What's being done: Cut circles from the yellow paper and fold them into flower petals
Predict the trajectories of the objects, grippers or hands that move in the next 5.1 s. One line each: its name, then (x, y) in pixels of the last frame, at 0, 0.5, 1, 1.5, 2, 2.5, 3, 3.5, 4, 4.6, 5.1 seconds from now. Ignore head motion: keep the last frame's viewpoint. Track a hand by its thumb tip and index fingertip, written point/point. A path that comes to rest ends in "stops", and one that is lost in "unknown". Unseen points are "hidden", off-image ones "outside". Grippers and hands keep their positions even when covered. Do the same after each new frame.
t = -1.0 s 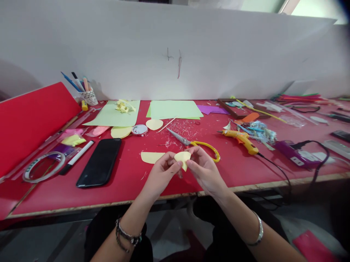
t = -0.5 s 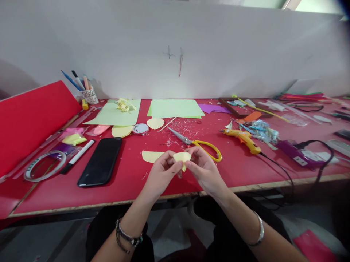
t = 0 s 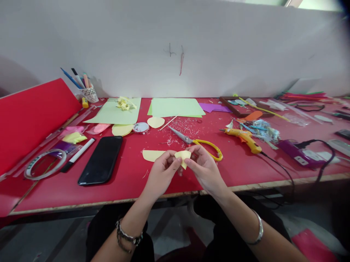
left hand: (183, 157)/(183, 160) (174, 154)/(181, 158) (181, 160)/(181, 163) (175, 161)/(180, 159) (176, 163)/(179, 162) (186, 170)/(182, 148) (188, 165)/(189, 153) (186, 164)/(189, 156) (184, 167)/(191, 156) stops
right hand: (185, 158)/(191, 154) (183, 159)/(191, 154) (184, 162)/(189, 155) (185, 163)/(184, 159) (186, 164)/(184, 163) (190, 157)/(192, 159) (192, 154)/(195, 159) (185, 164)/(184, 160) (185, 166)/(182, 162) (183, 170)/(183, 165) (184, 166)/(183, 161)

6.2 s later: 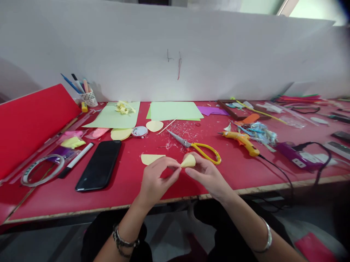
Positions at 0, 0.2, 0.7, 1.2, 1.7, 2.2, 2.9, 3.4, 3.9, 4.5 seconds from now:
yellow paper cone: (189, 162) (186, 161) (184, 160) (179, 160) (182, 159) (186, 161) stops
left hand: (180, 167)/(180, 170) (176, 165)/(177, 168) (174, 165)/(174, 170) (167, 165)/(169, 172) (168, 165)/(171, 169) (174, 166)/(175, 170) (178, 169)/(179, 171) (176, 167)/(175, 164) (176, 167)/(176, 169) (175, 167)/(176, 169)

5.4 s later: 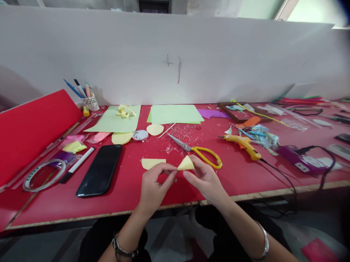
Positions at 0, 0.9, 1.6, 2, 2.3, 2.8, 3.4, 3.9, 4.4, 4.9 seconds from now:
yellow paper cone: (186, 164) (185, 176) (184, 174) (185, 172) (184, 168) (183, 169) (182, 168) (186, 168) (184, 166) (181, 168)
left hand: (174, 170)/(176, 172) (177, 178)/(180, 179) (178, 181)/(177, 187) (180, 180)/(179, 186) (174, 173)/(175, 180) (172, 170)/(172, 170) (170, 169)/(171, 170) (174, 172)/(174, 175) (173, 170)/(173, 173) (171, 172)/(172, 173)
right hand: (183, 171)/(185, 173) (179, 180)/(179, 178) (182, 181)/(181, 181) (186, 174)/(189, 179) (188, 169)/(186, 175) (182, 174)/(181, 177) (185, 170)/(187, 179) (182, 171)/(186, 176) (186, 169)/(185, 174) (183, 169)/(185, 175)

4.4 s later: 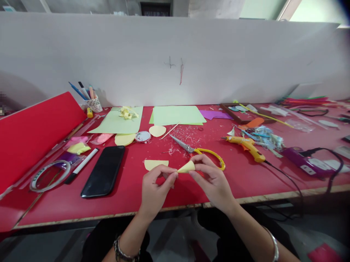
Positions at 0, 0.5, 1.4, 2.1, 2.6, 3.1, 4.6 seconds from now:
yellow paper cone: (187, 167) (184, 170) (183, 170) (183, 170) (173, 174) (159, 165) (124, 199)
left hand: (176, 172)/(176, 174) (174, 174)/(175, 175) (175, 175)/(177, 177) (166, 163)/(176, 163) (169, 163)/(168, 185) (158, 161)/(156, 176) (121, 194)/(119, 219)
right hand: (189, 170)/(189, 176) (186, 171)/(188, 176) (185, 171)/(183, 174) (185, 174)/(183, 176) (179, 184)/(176, 179) (189, 173)/(183, 178) (219, 159)/(214, 161)

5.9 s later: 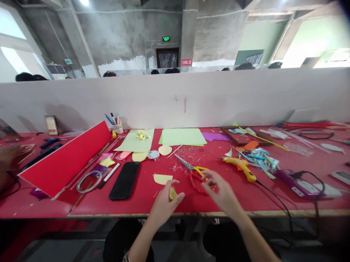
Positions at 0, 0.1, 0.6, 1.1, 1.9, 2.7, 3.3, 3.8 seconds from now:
yellow paper cone: (173, 194) (172, 190) (162, 176) (155, 173) (165, 166) (157, 164) stops
left hand: (182, 191)/(179, 183) (182, 191)/(177, 180) (163, 177)/(161, 172) (157, 174)/(154, 171) (169, 168)/(170, 158) (154, 164)/(153, 155) (158, 169)/(159, 157) (158, 167)/(159, 156)
right hand: (205, 182)/(202, 175) (221, 175)/(220, 168) (251, 178)/(254, 178) (252, 175)/(255, 177) (249, 162)/(251, 164) (177, 141)/(177, 138) stops

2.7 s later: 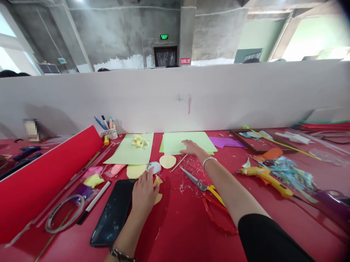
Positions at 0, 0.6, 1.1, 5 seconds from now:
light green paper sheet: (187, 142) (187, 142) (188, 142) (146, 223)
left hand: (154, 182)/(153, 170) (160, 189)/(160, 172) (160, 186)/(160, 172) (116, 234)/(114, 231)
right hand: (181, 148)/(180, 144) (182, 149)/(182, 145) (184, 148)/(183, 145) (190, 162)/(180, 171)

